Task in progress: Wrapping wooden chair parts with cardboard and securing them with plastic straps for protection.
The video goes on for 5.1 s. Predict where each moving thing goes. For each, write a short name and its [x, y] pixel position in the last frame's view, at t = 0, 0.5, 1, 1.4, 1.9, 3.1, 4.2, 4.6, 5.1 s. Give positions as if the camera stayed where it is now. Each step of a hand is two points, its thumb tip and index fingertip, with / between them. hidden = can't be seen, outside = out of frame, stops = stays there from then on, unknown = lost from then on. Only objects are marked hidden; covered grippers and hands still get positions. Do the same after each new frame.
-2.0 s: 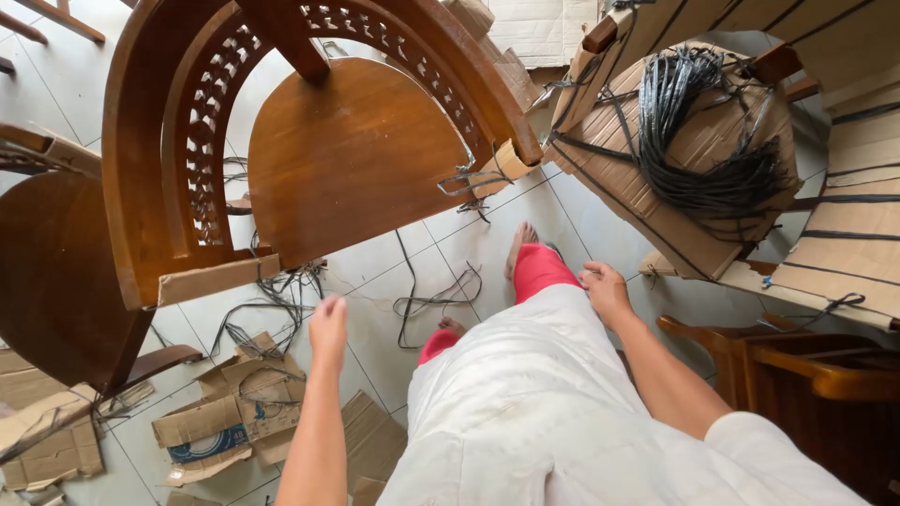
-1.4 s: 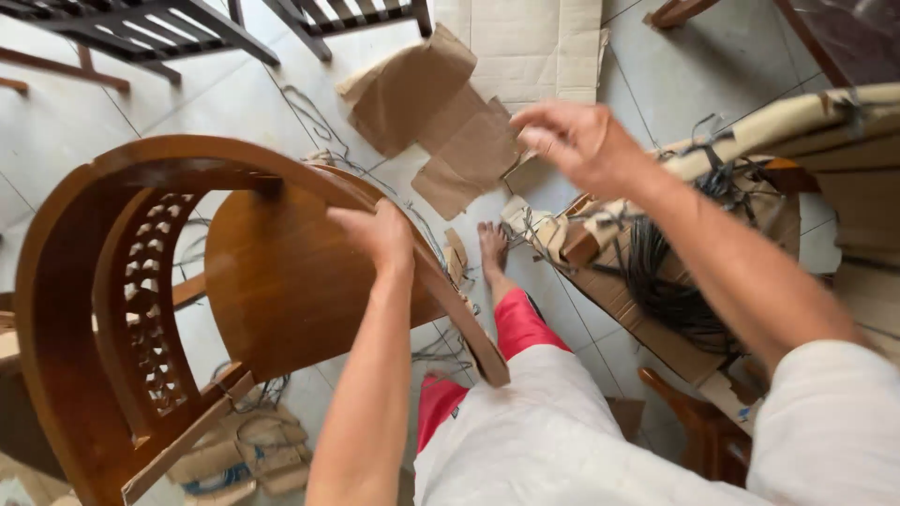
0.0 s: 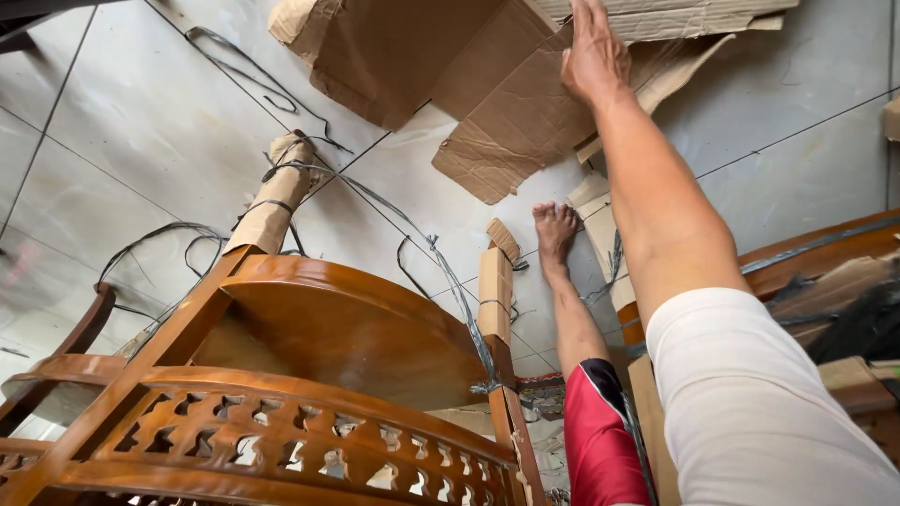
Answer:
torn creased cardboard sheet: [457, 70] [459, 97] [426, 122] outside hidden outside outside [344, 433] [326, 501]
right hand: [571, 50]/outside [575, 87]/[572, 81] [481, 234]/[482, 220] outside unknown

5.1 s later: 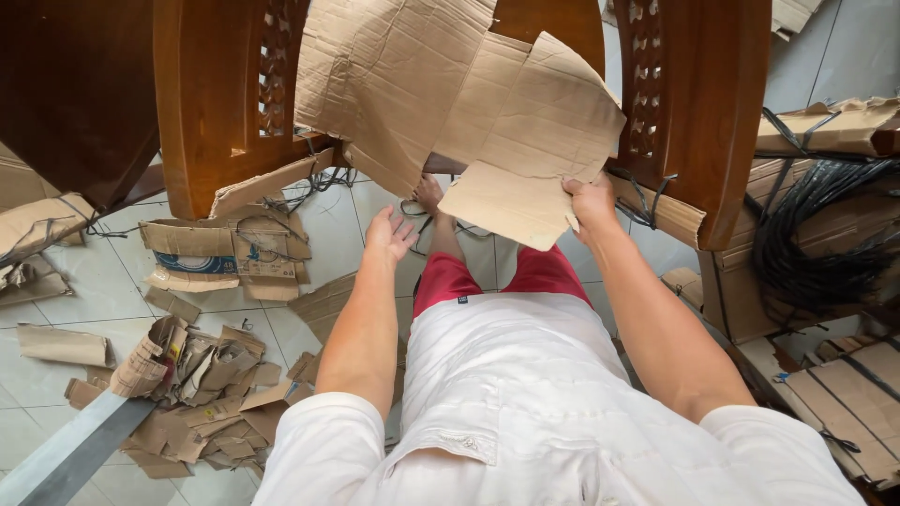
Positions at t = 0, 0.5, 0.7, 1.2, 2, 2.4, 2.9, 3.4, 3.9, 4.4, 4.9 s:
torn creased cardboard sheet: [457, 119] [452, 119] [456, 120] [449, 122] [426, 161] [449, 161] [463, 118] [439, 117] [438, 105] [438, 96] [456, 95]
left hand: [391, 206]/[389, 213] [382, 193]/[384, 200] [379, 201]/[383, 209] [493, 242]/[467, 213] [375, 291]/[371, 269] [363, 263]/[358, 256] [299, 154]/[268, 125] [213, 66]/[139, 12] [219, 0]/outside outside outside
right hand: [560, 176]/[572, 165] [568, 168]/[582, 155] [568, 166]/[577, 162] [511, 218]/[524, 200] [579, 177]/[570, 181] [542, 229]/[555, 208] [497, 211]/[514, 205] [425, 224]/[424, 249] [535, 94]/[555, 79] [519, 43]/outside [576, 37]/[578, 43]

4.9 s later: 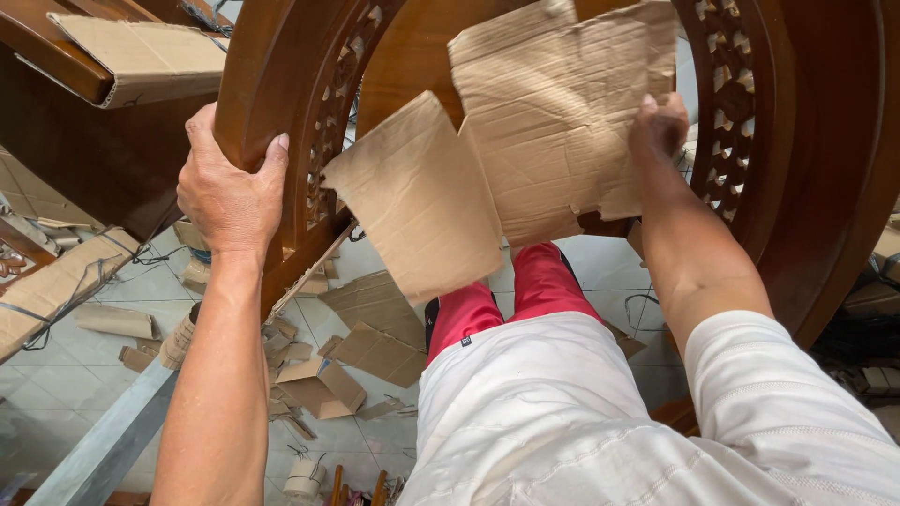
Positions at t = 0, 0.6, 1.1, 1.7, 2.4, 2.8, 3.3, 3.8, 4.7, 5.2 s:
torn creased cardboard sheet: [506, 148] [537, 107] [535, 108] [534, 103] [537, 85] [539, 82] [540, 95] [540, 92] [545, 62] [545, 62]
left hand: [279, 141]/[221, 113] [274, 140]/[215, 110] [274, 140]/[212, 112] [275, 138]/[210, 111] [269, 137]/[204, 107] [267, 136]/[200, 106] [270, 139]/[204, 109] [274, 136]/[209, 110] [275, 127]/[199, 105] [296, 214]/[214, 180]
right hand: [648, 100]/[649, 105] [674, 135]/[691, 137] [454, 92]/[489, 34] [456, 87]/[457, 31] [491, 163]/[484, 133] [519, 173]/[522, 143] [566, 119]/[608, 71] [571, 114]/[648, 73] [560, 358]/[566, 348] [531, 378]/[520, 378]

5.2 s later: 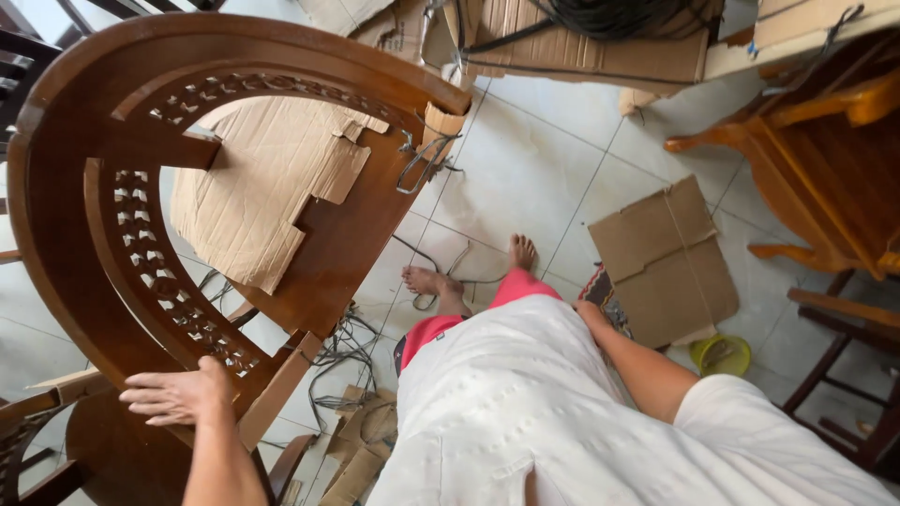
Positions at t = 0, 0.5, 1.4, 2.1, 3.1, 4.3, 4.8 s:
flattened cardboard box with flaps: [664, 263] [664, 263] [664, 263] [664, 263] [664, 263] [652, 262] [525, 320]
left hand: [207, 363]/[136, 380] [480, 312]/[469, 310] [527, 307]/[514, 300] [492, 408]/[478, 409] [560, 354]/[541, 353] [626, 315]/[614, 319] [576, 390]/[555, 374]
right hand: [570, 303]/[570, 314] [607, 285]/[596, 278] [623, 406]/[622, 399] [633, 370]/[628, 365] [618, 283]/[608, 288] [659, 326]/[654, 321] [618, 358]/[603, 368]

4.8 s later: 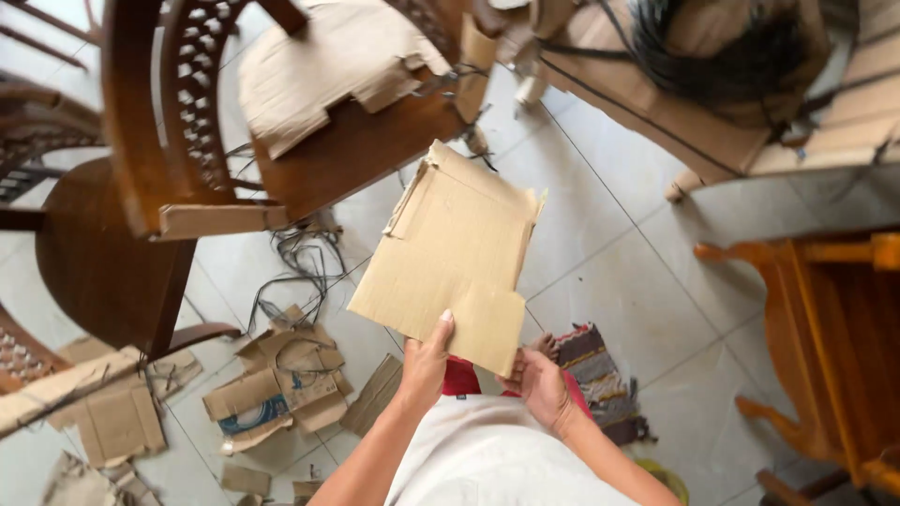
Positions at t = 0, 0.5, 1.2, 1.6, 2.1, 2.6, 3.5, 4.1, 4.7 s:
flattened cardboard box with flaps: [450, 253] [368, 208] [318, 149] [321, 128] [356, 158] [382, 162] [382, 147] [384, 169] [375, 173]
left hand: [446, 315]/[441, 305] [251, 318]/[279, 290] [272, 232]/[276, 250] [293, 209]/[290, 221] [313, 225]/[318, 238] [322, 236]/[329, 260] [284, 221]/[297, 226] [301, 215]/[305, 229] [301, 209]/[301, 227]
right hand: [522, 351]/[501, 353] [487, 240]/[458, 243] [451, 77]/[446, 66] [426, 47]/[420, 36] [455, 109]/[460, 108] [455, 90]/[455, 87] [453, 81]/[447, 65] [455, 124]/[452, 83] [437, 122]/[437, 88]

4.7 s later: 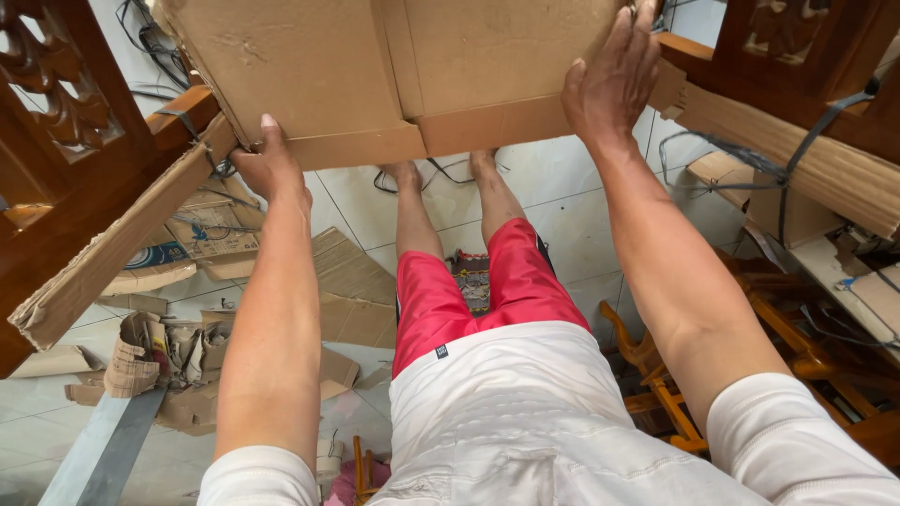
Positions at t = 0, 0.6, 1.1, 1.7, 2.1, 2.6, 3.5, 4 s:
flattened cardboard box with flaps: [415, 73] [421, 85] [417, 85] [417, 88] [411, 88] [427, 94] [427, 95] [418, 88]
left hand: [267, 120]/[259, 139] [341, 133]/[281, 104] stops
right hand: [579, 64]/[625, 6] [638, 34]/outside [608, 60]/[669, 9] [661, 53]/[647, 54] [657, 20]/[665, 21] [699, 25]/[692, 26] [678, 36]/[676, 24] [611, 49]/[654, 10]

